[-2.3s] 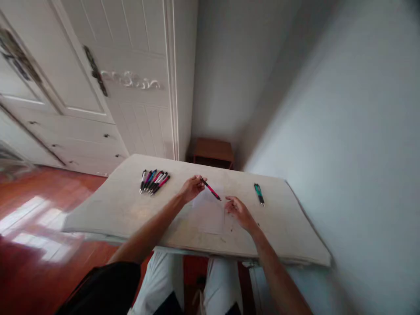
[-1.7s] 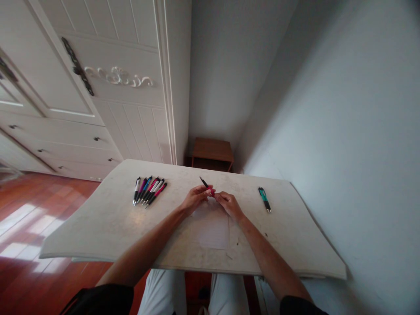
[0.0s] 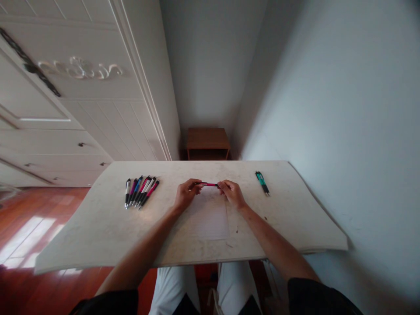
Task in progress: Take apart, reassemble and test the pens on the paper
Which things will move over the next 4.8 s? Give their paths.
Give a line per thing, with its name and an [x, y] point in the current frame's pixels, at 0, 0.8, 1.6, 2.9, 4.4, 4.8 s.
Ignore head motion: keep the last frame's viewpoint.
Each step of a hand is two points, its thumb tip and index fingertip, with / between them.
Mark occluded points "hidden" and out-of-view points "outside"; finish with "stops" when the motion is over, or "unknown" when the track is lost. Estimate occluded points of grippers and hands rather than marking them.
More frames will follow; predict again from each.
left hand: [203, 185]/[201, 182] [200, 181]/[199, 178] [194, 177]/[196, 188] [200, 180]/[198, 179] [193, 176]/[193, 189] [201, 183]/[198, 176]
right hand: [219, 182]/[218, 190] [217, 182]/[218, 184] [216, 184]/[218, 185] [218, 181]/[220, 183] [223, 176]/[222, 182] [227, 174]/[226, 182]

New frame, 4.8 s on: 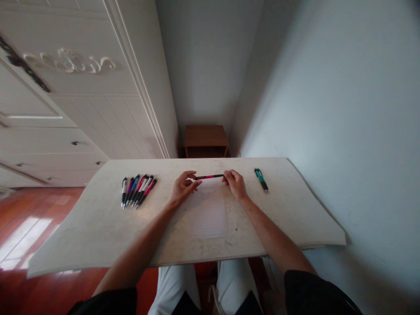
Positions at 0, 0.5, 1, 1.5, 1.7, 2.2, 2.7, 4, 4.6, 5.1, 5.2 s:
pink pen barrel: [206, 177] [204, 178] [202, 179] [204, 178] [201, 179] [197, 174] [195, 177] [197, 183] hidden hidden hidden
black pen grip section: hidden hidden hidden hidden [217, 176] [223, 171] [224, 173] [215, 180] [212, 184] stops
thin ink refill: hidden hidden hidden hidden hidden [215, 171] [216, 175] [208, 177] stops
left hand: [200, 181]/[196, 173] [195, 176]/[195, 187] [192, 173]/[193, 187] [199, 178]/[198, 181] [192, 174]/[193, 186] [192, 174]/[192, 175] [190, 177]/[192, 175] [206, 188]/[203, 179] [206, 185]/[207, 186] [203, 184]/[205, 189] [203, 184]/[205, 189]
right hand: [226, 171]/[225, 179] [222, 173]/[222, 178] [221, 175]/[221, 176] [223, 173]/[223, 176] [222, 175]/[223, 175] [230, 169]/[230, 171] [231, 172]/[231, 173] [222, 175]/[222, 179] [217, 178]/[220, 188] stops

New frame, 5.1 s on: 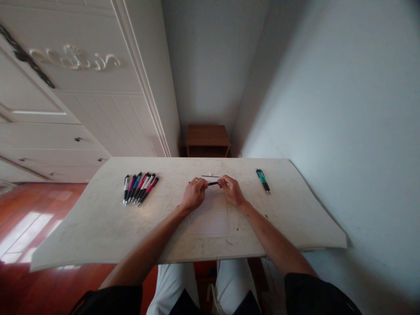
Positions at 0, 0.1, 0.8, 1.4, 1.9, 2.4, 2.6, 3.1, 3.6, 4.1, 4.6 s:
left hand: [205, 184]/[207, 188] [205, 184]/[207, 189] [206, 180]/[205, 190] [206, 180]/[205, 189] [205, 180]/[205, 189] [206, 180]/[205, 189] [206, 181]/[206, 190] [204, 180]/[205, 188] [207, 185]/[208, 184] [208, 186]/[208, 181] [198, 179]/[199, 179]
right hand: [219, 179]/[221, 187] [219, 180]/[221, 187] [218, 182]/[217, 184] [222, 178]/[220, 186] [220, 181]/[219, 184] [222, 179]/[219, 184] [220, 179]/[220, 187] [221, 180]/[220, 179] [231, 177]/[225, 176] [229, 177]/[225, 174] [228, 176]/[226, 173]

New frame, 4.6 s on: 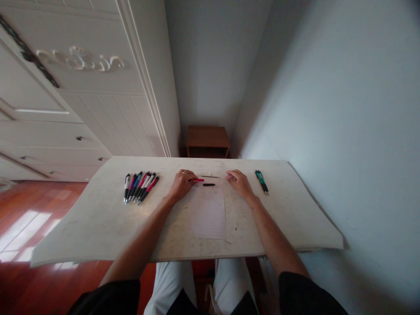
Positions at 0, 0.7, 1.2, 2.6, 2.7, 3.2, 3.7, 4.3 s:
thin ink refill: [210, 177] [210, 177] [210, 176] [205, 177] [203, 178] stops
left hand: [198, 179]/[199, 179] [193, 175]/[195, 176] [195, 178]/[196, 179] [194, 175]/[196, 176] [192, 176]/[195, 176] [191, 178]/[193, 176] [179, 170]/[171, 178] [181, 171]/[173, 179]
right hand: [227, 176]/[225, 173] [221, 178]/[218, 175] [218, 178]/[215, 177] [218, 178]/[216, 179] [221, 178]/[218, 178] [222, 178]/[220, 179] [242, 166]/[241, 176] [237, 169]/[240, 178]

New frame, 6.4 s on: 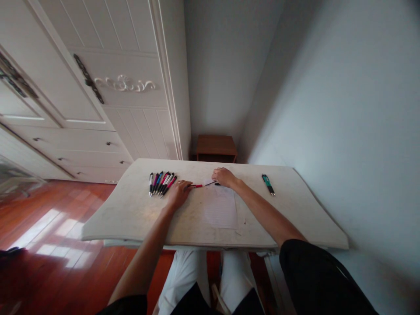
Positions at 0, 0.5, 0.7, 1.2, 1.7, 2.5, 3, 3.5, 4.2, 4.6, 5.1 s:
thin ink refill: [211, 183] [209, 183] [208, 179] [252, 176] [253, 179] [241, 179] [228, 178] [226, 179] stops
left hand: [193, 186]/[194, 184] [192, 185]/[193, 184] [191, 185]/[193, 185] [204, 181]/[206, 177] unknown
right hand: [214, 179]/[215, 181] [214, 180]/[216, 181] [216, 178]/[216, 179] [251, 179]/[251, 180] [254, 186]/[252, 183] [244, 183]/[241, 182] [232, 180]/[229, 181] [234, 182]/[231, 182] stops

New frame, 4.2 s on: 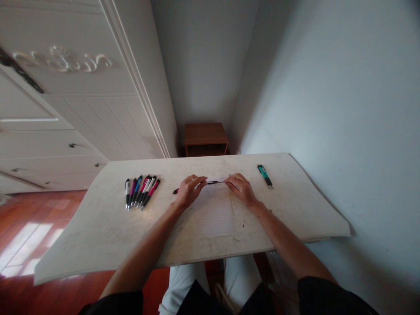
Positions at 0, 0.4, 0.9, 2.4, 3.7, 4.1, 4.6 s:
pink pen barrel: [177, 191] [177, 191] [177, 191] [198, 180] [202, 185] [204, 186] [207, 188]
left hand: [206, 183]/[207, 179] [207, 184]/[209, 180] [208, 187]/[211, 180] [201, 183]/[198, 181] [207, 186]/[204, 185] [209, 188]/[208, 187] [212, 190]/[214, 188]
right hand: [227, 183]/[223, 182] [227, 183]/[222, 183] [226, 184]/[222, 184] [230, 181]/[225, 181] [226, 184]/[222, 183] [221, 186]/[217, 183] [218, 187]/[216, 183]

